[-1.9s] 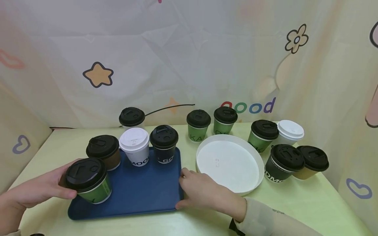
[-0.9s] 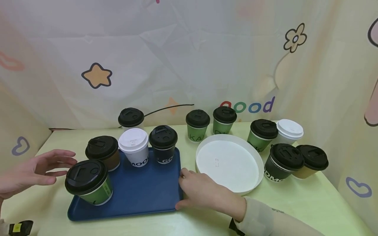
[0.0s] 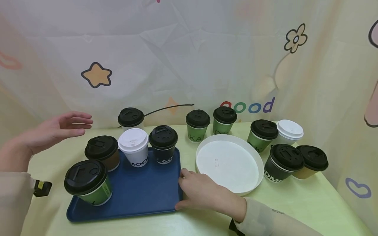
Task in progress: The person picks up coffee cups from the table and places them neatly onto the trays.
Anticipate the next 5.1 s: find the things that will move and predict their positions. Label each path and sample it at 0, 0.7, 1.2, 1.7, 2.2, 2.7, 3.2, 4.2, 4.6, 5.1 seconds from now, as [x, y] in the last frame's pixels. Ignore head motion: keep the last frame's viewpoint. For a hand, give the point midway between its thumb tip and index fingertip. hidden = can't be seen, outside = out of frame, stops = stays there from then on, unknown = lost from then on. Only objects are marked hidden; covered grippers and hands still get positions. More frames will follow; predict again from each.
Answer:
white paper cup with black lid: [131, 121] [131, 121] [131, 121] [132, 120] [132, 119] [130, 121] [128, 119] [126, 110] [127, 105] [130, 113]
left hand: [96, 125] [117, 112] [125, 113] [135, 114] [140, 117] [138, 119] [136, 113] [131, 101] [131, 95] [133, 102]

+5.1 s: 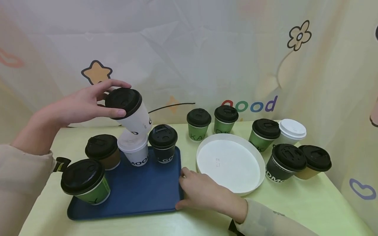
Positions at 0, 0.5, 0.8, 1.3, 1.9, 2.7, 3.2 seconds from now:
white paper cup with black lid: [129, 111] [135, 137] [139, 158] [142, 179] [135, 179] [130, 174] [129, 174]
blue rectangular tray: [131, 184] [130, 183] [130, 185] [129, 196] [125, 196] stops
left hand: [132, 101] [140, 127] [148, 147] [153, 167] [146, 168] [139, 162] [109, 145]

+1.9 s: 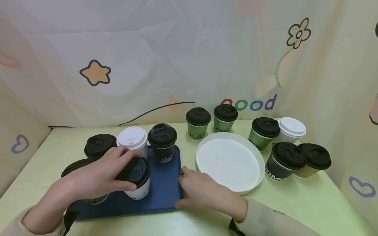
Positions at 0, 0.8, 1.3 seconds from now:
white paper cup with black lid: [135, 178] [129, 173] [128, 173]
left hand: [145, 168] [139, 161] [108, 145]

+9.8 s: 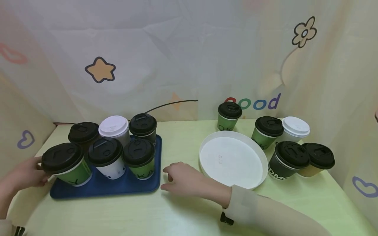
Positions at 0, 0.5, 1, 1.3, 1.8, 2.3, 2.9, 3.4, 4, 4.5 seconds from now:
white round tray: [233, 160] [233, 160] [233, 159] [233, 159] [225, 161] [217, 164] [212, 166] stops
right hand: [167, 178] [197, 172] [214, 177] [214, 176] [208, 183] [205, 188] [202, 193] [202, 191] [232, 177] [253, 174]

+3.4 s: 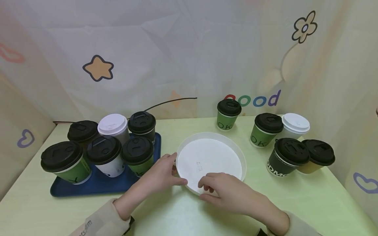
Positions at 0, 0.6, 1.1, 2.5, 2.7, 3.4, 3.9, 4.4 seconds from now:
black paper cup with white lettering: [287, 157] [287, 157] [287, 157] [286, 157] [286, 156] [278, 156] [272, 147] [230, 145]
right hand: [201, 189] [231, 175] [252, 171] [273, 155] [274, 153] [268, 150] [261, 141] [225, 145]

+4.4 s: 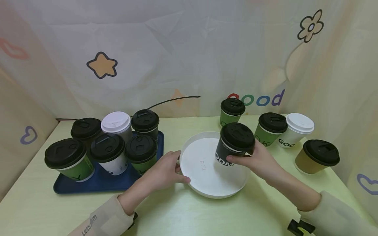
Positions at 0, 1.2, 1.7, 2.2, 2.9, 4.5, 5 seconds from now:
black paper cup with white lettering: [234, 144] [193, 146] stops
right hand: [229, 144] [192, 146] [192, 147] [216, 144] [250, 159] [305, 160] unknown

